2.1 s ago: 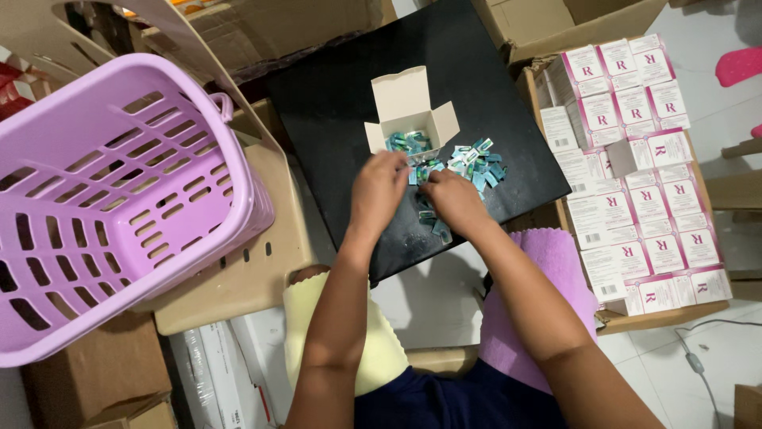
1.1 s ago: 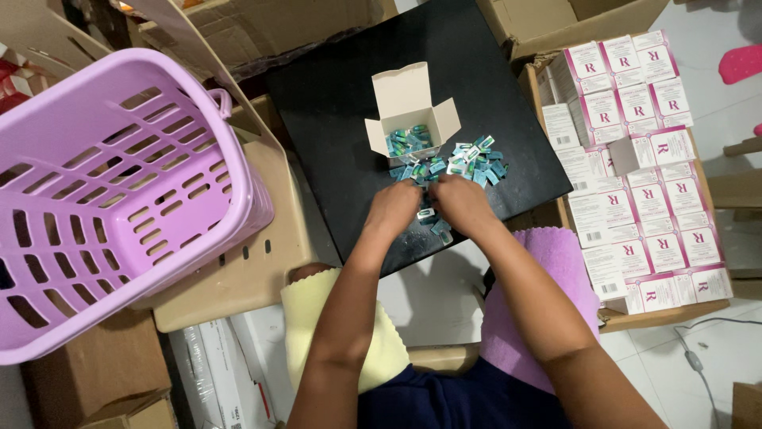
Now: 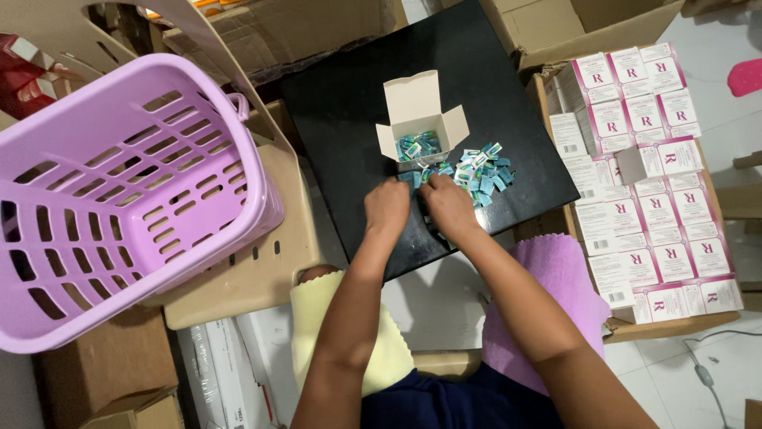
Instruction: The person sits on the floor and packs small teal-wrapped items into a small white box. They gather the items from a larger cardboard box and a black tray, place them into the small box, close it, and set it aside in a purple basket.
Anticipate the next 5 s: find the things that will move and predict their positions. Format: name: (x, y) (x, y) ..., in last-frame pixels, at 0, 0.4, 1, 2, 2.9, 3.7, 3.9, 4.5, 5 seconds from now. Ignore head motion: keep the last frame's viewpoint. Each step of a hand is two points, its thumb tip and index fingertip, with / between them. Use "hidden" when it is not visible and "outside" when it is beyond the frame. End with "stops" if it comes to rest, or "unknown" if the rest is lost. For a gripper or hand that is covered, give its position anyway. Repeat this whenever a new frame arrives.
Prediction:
bunch of small teal packets: (473, 174) (454, 189) (478, 172) (479, 173) (452, 195) (452, 204) (453, 202) (451, 202) (473, 171)
left hand: (401, 190)/(401, 193) (408, 163)/(402, 158) (406, 190)/(403, 193) (408, 187)/(400, 186) (423, 164)/(416, 166) (425, 197)/(420, 195) (423, 193)/(420, 196) (417, 196)/(411, 192) (423, 215)/(421, 211)
right hand: (427, 198)/(426, 194) (441, 173)/(443, 166) (434, 194)/(429, 189) (438, 188)/(435, 180) (449, 162)/(449, 147) (445, 176)/(447, 175) (449, 176)/(448, 169) (440, 182)/(440, 169) (441, 208)/(444, 202)

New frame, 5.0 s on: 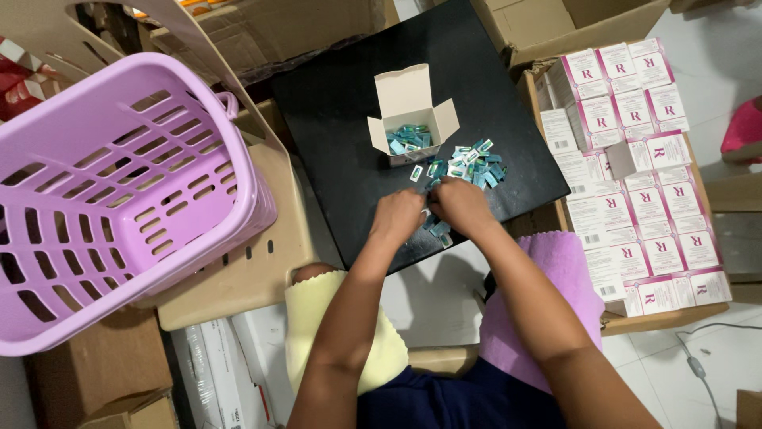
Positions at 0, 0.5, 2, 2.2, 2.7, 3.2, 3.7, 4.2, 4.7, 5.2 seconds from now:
bunch of small teal packets: (466, 169) (448, 191) (463, 171) (463, 168) (452, 193) (448, 186) (449, 192) (461, 172) (456, 190) (466, 166)
left hand: (417, 214)/(415, 210) (415, 206)/(413, 201) (416, 168)/(408, 159) (444, 254)/(445, 239) (438, 214)/(433, 209) (426, 183)/(422, 170) (434, 207)/(432, 206) (432, 208)/(425, 199) (436, 211)/(432, 198) (434, 195)/(427, 191)
right hand: (434, 206)/(438, 201) (434, 185)/(433, 178) (449, 200)/(444, 198) (448, 199)/(445, 195) (440, 179)/(443, 175) (449, 188)/(449, 184) (444, 166)/(451, 143) (449, 206)/(446, 195) (457, 166)/(462, 150) (449, 189)/(445, 182)

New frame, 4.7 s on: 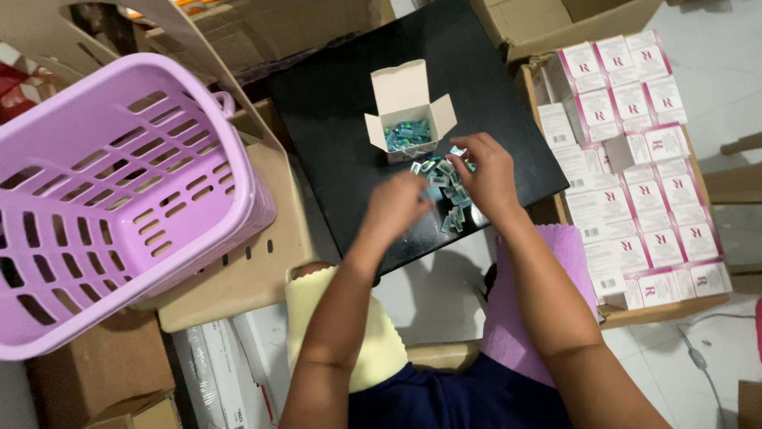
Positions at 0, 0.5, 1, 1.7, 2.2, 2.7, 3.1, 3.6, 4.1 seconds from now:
bunch of small teal packets: (449, 182) (458, 157) (443, 180) (444, 174) (449, 163) (463, 156) (447, 176) (463, 158) (442, 178)
left hand: (429, 205)/(425, 191) (427, 188)/(419, 185) (432, 195)/(422, 190) (426, 186)/(422, 179) (408, 159)/(404, 151) (419, 183)/(418, 184) (412, 193)/(413, 191) (411, 167)/(408, 166) (410, 180)/(406, 180)
right hand: (449, 158)/(453, 142) (441, 181)/(438, 175) (445, 161)/(447, 152) (436, 170)/(434, 160) (456, 179)/(452, 176) (444, 179)/(441, 173) (444, 156)/(447, 131) (423, 187)/(424, 177) (442, 158)/(444, 146)

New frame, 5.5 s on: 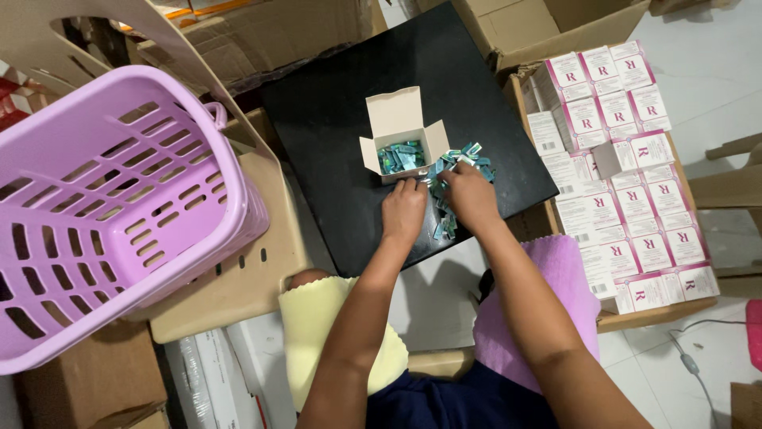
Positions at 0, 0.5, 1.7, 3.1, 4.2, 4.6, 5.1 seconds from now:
bunch of small teal packets: (457, 167) (439, 187) (447, 195) (449, 170) (455, 184) (455, 169) (465, 172)
left hand: (420, 192)/(420, 192) (393, 166)/(391, 148) (395, 175)/(390, 176) (389, 175)/(389, 170) (397, 172)/(389, 174) (441, 236)/(433, 215) (421, 216)/(418, 213)
right hand: (449, 194)/(442, 180) (444, 186)/(443, 173) (434, 174)/(435, 161) (444, 177)/(442, 171) (426, 169)/(431, 158) (460, 201)/(450, 192) (430, 177)/(433, 162)

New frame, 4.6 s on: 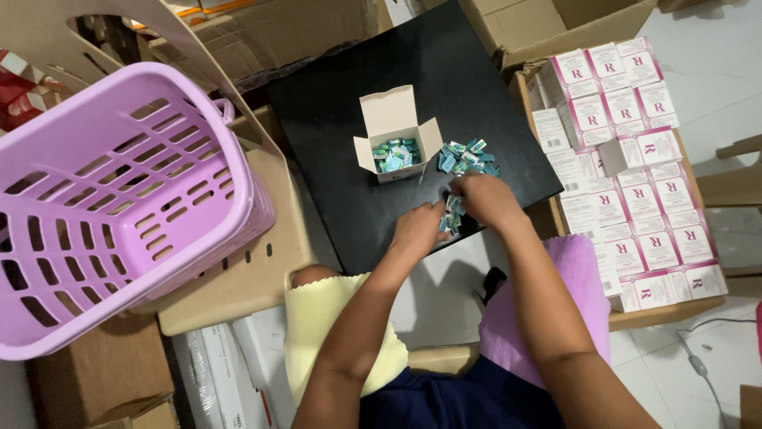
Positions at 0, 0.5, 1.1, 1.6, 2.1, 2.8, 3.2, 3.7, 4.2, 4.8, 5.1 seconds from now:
left hand: (447, 236)/(438, 215) (426, 216)/(423, 213) (395, 164)/(388, 156) (442, 204)/(443, 187) (421, 174)/(417, 168) (451, 236)/(457, 218) (439, 210)/(440, 208) (399, 167)/(397, 149) (427, 215)/(427, 200) (426, 198)/(425, 200) (430, 215)/(422, 203)
right hand: (466, 201)/(456, 192) (436, 177)/(439, 161) (459, 207)/(452, 194) (447, 173)/(446, 161) (464, 212)/(465, 203) (465, 200)/(460, 195) (468, 199)/(467, 197) (438, 159)/(446, 136) (436, 201)/(438, 192) (460, 156)/(458, 146) (476, 168)/(474, 163)

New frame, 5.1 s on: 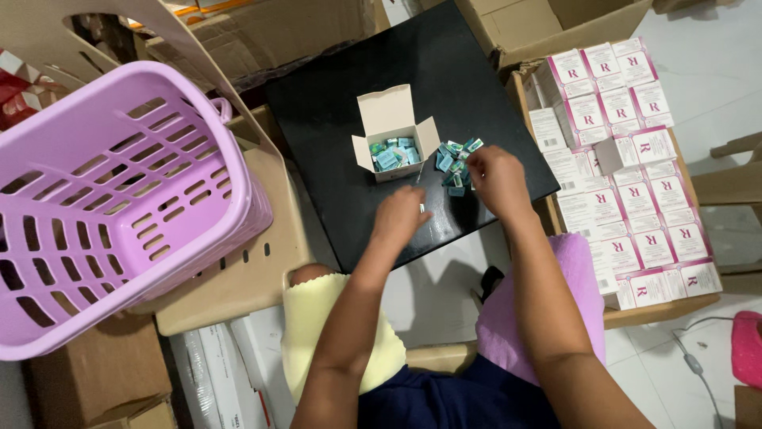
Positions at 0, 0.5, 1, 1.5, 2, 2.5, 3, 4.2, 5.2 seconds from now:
left hand: (427, 216)/(419, 204) (428, 209)/(430, 203) (386, 172)/(389, 161) (449, 194)/(453, 186) (414, 187)/(419, 184) (409, 206)/(414, 199) (420, 213)/(420, 204) (435, 201)/(427, 194) (443, 188)/(448, 171)
right hand: (472, 169)/(470, 163) (454, 198)/(453, 196) (466, 159)/(467, 153) (471, 191)/(470, 177) (452, 189)/(449, 187) (446, 189)/(443, 186) (437, 207)/(433, 200) (451, 201)/(452, 196) (481, 177)/(479, 166)

